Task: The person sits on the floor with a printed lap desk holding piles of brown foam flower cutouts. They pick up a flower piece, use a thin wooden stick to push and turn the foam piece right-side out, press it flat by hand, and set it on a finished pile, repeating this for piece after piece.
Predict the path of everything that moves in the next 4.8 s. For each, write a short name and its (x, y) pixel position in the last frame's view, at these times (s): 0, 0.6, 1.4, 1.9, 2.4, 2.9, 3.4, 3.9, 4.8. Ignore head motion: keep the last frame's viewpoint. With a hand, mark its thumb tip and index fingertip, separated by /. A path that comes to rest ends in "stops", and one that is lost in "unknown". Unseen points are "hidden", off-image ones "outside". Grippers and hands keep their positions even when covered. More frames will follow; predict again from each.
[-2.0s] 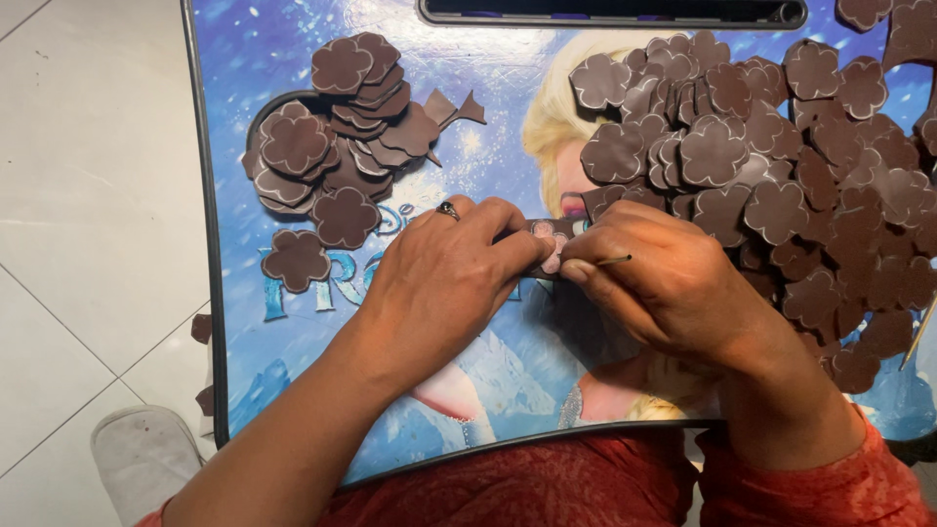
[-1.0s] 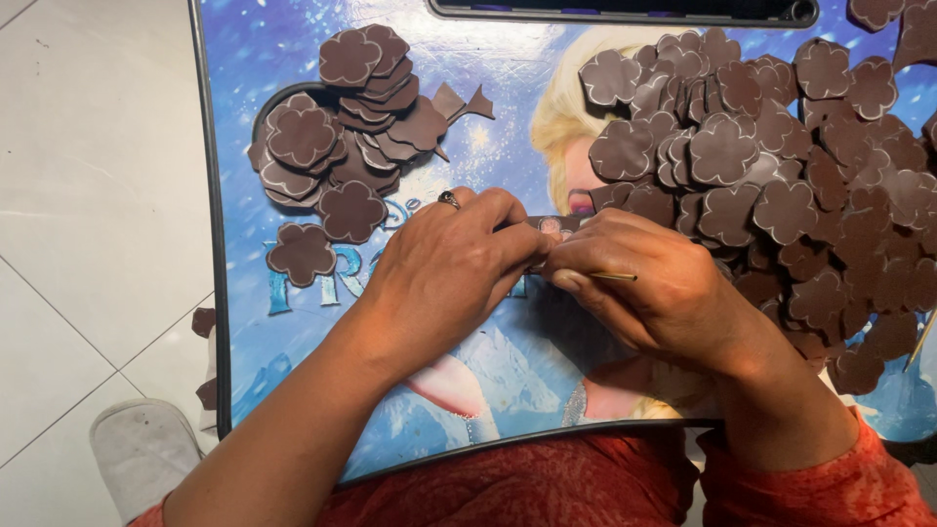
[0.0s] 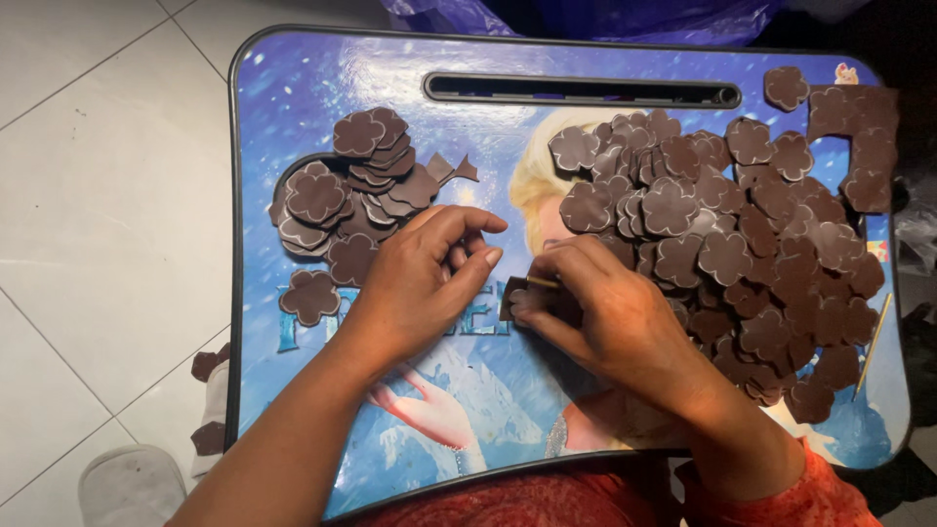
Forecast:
thin wooden stick: (543, 283) (665, 184) (810, 66) (892, 394) (771, 405) (673, 413) (590, 421) (575, 382) (543, 299)
pink flower template: hidden hidden hidden hidden hidden hidden hidden (547, 335) (503, 316)
square brown foam piece: (524, 300) (843, 257) hidden hidden hidden hidden hidden hidden hidden
brown foam flower cutout: (359, 133) (359, 133) (359, 133) (359, 133) (359, 133) (354, 136) (436, 273) (493, 313) (499, 317)
left hand: (491, 255)/(495, 228) (495, 265)/(499, 241) (474, 275)/(474, 255) (473, 288)/(471, 267) (423, 251)/(424, 229) (369, 169)/(359, 128) (410, 250)/(415, 219) (484, 337)/(470, 287) (491, 339)/(481, 294)
right hand: (524, 317)/(539, 275) (889, 247)/(880, 263) (770, 109)/(787, 90) (848, 358)/(853, 319) (569, 426)/(558, 388) (574, 416)/(564, 370) (585, 408)/(567, 360) (578, 340)/(586, 315) (518, 314)/(517, 291)

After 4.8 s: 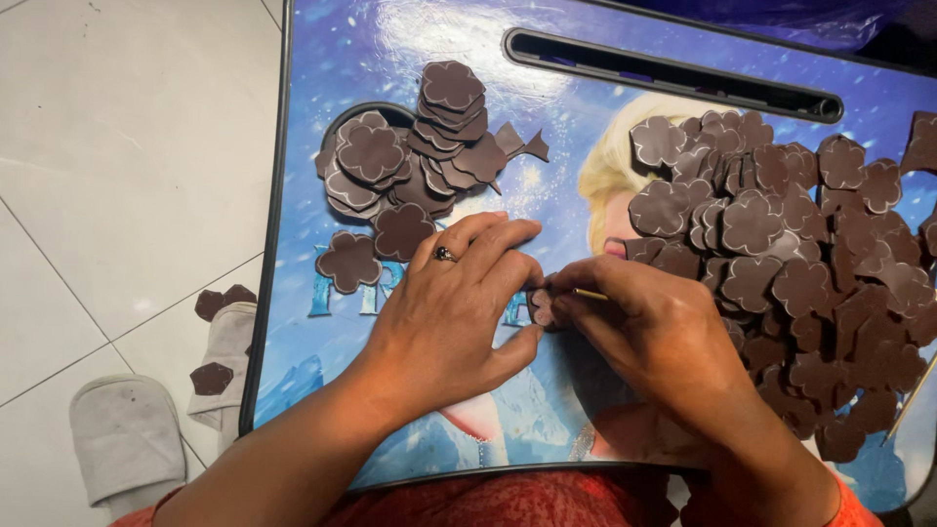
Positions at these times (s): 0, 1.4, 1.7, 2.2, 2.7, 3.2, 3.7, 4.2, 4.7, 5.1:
thin wooden stick: (589, 294) (606, 319) (609, 317) (600, 316) (617, 305) (607, 306) (605, 307) (604, 313) (600, 314) (635, 296)
pink flower template: (545, 306) (550, 313) (551, 312) (552, 311) (565, 305) (557, 311) stops
left hand: (528, 328)/(528, 281) (527, 334)/(529, 289) (524, 332)/(530, 291) (522, 307)/(530, 274) (525, 303)/(530, 272) (526, 308)/(531, 271) (532, 319)/(533, 274) (529, 306)/(534, 272) (527, 308)/(533, 274) (533, 317)/(537, 277)
right hand: (559, 306)/(561, 281) (588, 328)/(565, 278) (588, 327)/(565, 276) (572, 344)/(581, 294) (587, 330)/(592, 285) (580, 331)/(582, 286) (578, 333)/(580, 288) (581, 331)/(578, 289) (577, 330)/(576, 287) (599, 324)/(600, 278)

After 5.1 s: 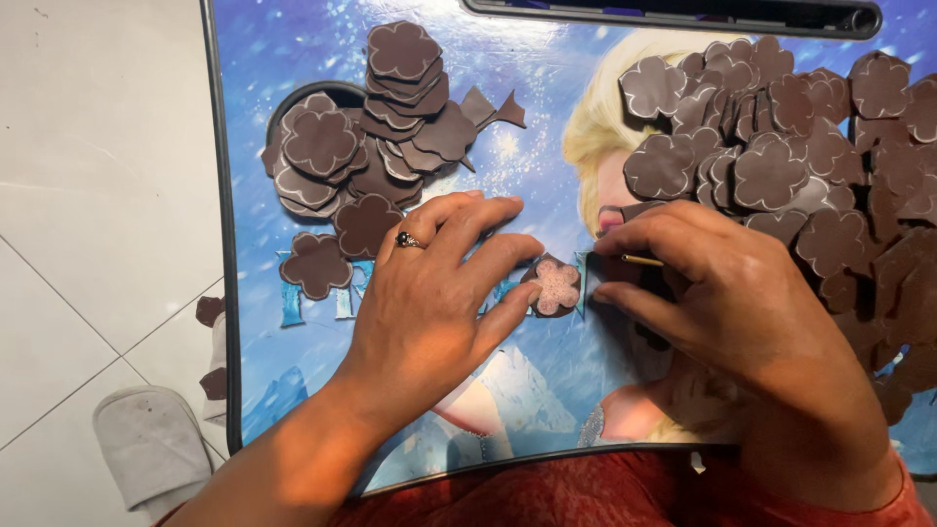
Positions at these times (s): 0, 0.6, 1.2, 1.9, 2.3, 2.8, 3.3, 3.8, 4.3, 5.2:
thin wooden stick: (641, 261) (610, 294) (611, 295) (610, 296) (620, 295) (612, 300) (602, 312) (635, 313) (677, 313) (657, 312)
pink flower template: (555, 285) (550, 292) (550, 293) (547, 292) (549, 291) (547, 293) (546, 290) (559, 282) (582, 272) (577, 277)
brown foam flower cutout: (549, 285) (548, 291) (547, 291) (546, 290) (549, 290) (547, 290) (545, 289) (558, 281) (581, 271) (577, 277)
left hand: (530, 294)/(529, 251) (524, 298)/(528, 264) (534, 324)/(520, 271) (534, 318)/(523, 270) (535, 316)/(521, 275) (535, 313)/(520, 277) (535, 313)/(540, 256) (507, 348)/(547, 301) (474, 359)/(526, 347) (530, 369)/(535, 357)
right hand: (603, 293)/(601, 244) (593, 309)/(576, 265) (596, 310)/(581, 269) (592, 309)/(580, 270) (606, 304)/(585, 271) (595, 306)/(578, 273) (601, 311)/(578, 267) (647, 267)/(628, 243) (598, 300)/(584, 285) (589, 294)/(585, 291)

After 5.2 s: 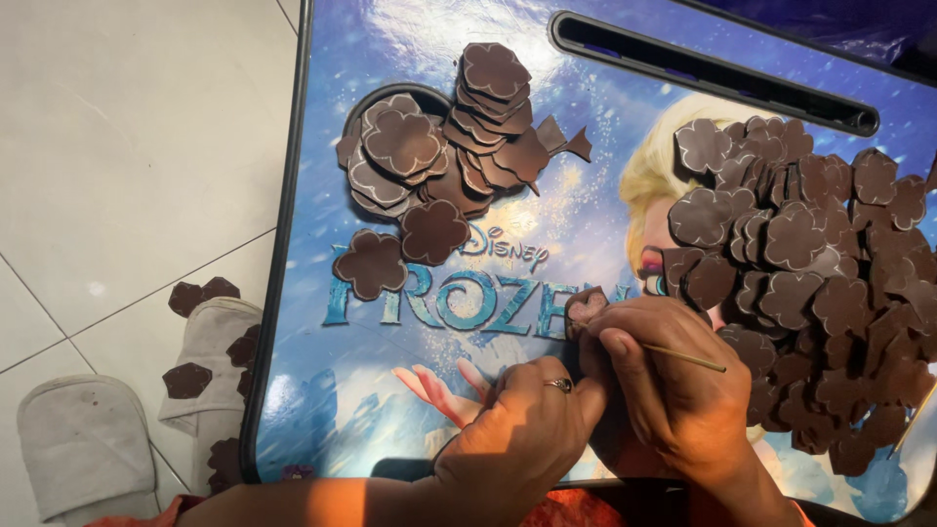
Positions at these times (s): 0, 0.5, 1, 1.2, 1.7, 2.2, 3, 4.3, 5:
thin wooden stick: (674, 353) (666, 362) (670, 354) (666, 349) (674, 347) (685, 341) (682, 349) (656, 346) (634, 359)
left hand: (532, 396)/(539, 383) (523, 393)/(549, 358) (543, 399)/(547, 359) (544, 402)/(551, 358) (543, 387)/(575, 329) (541, 387)/(571, 322) (580, 407)/(588, 312) (559, 343)/(582, 317) (567, 340)/(584, 316)
right hand: (608, 328)/(606, 325) (600, 330)/(600, 326) (607, 324)/(604, 311) (606, 317)/(606, 308) (614, 313)/(614, 310) (628, 305)/(627, 302) (627, 319)/(630, 316) (609, 331)/(617, 323) (590, 349)/(598, 345)

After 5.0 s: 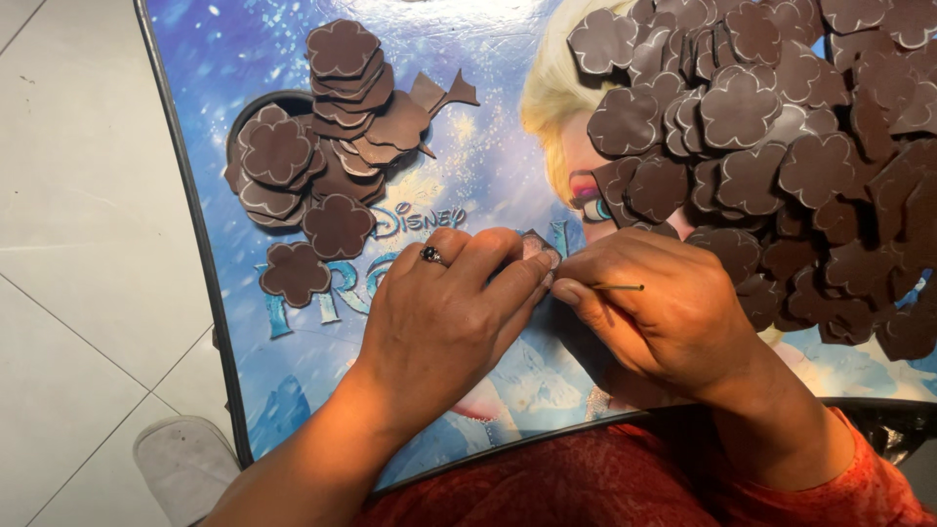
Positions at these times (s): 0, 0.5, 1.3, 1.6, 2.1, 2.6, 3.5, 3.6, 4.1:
thin wooden stick: (609, 287) (611, 302) (616, 298) (619, 296) (656, 257) (643, 265) (620, 303) (675, 267) hidden
pink flower template: (537, 253) (540, 256) (543, 256) (542, 254) (543, 259) (532, 256) (545, 251) (544, 254) (491, 238)
left hand: (537, 285)/(544, 257) (514, 289)/(541, 262) (519, 285)/(543, 260) (515, 289)/(542, 261) (527, 281)/(545, 266) (513, 320)/(533, 260) (523, 344)/(527, 318) (542, 317)/(547, 270) (510, 243)/(489, 218)
right hand: (562, 289)/(568, 282) (551, 299)/(553, 286) (556, 295)/(555, 286) (558, 293)/(557, 286) (587, 249)/(593, 245) (579, 249)/(581, 245) (557, 283)/(555, 274) (613, 251)/(592, 253) (648, 206)/(610, 199)

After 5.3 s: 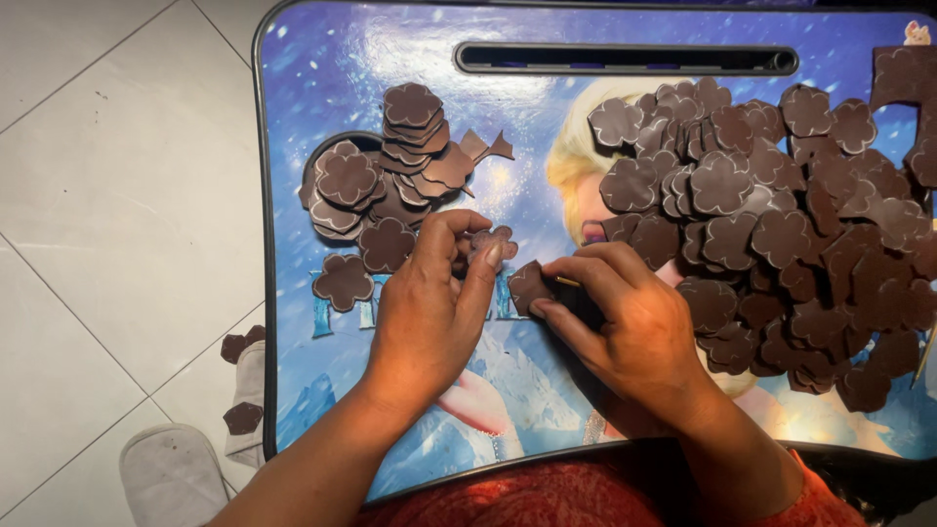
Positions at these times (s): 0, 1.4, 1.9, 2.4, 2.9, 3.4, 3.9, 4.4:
thin wooden stick: (567, 281) hidden (606, 248) (692, 212) (664, 244) (638, 258) (624, 273) (616, 277)
pink flower template: (495, 244) (531, 291) (566, 272) (606, 219) (580, 264) (562, 281) (555, 284) (552, 283)
brown foam flower cutout: (411, 105) (411, 105) (406, 98) (533, 253) (548, 269) (553, 280) stops
left hand: (494, 251)/(479, 226) (516, 269)/(512, 235) (414, 113)/(405, 91) (514, 212)/(511, 190) (536, 298)/(533, 253) (542, 316)/(534, 267) (542, 311)/(528, 265) (523, 288)/(537, 267)
right hand: (542, 309)/(558, 270) (542, 300)/(531, 291) (582, 270)/(560, 288) (628, 223)/(631, 193) (605, 260)/(597, 241) (590, 277)/(586, 257) (582, 282)/(584, 264) (575, 280)/(580, 259)

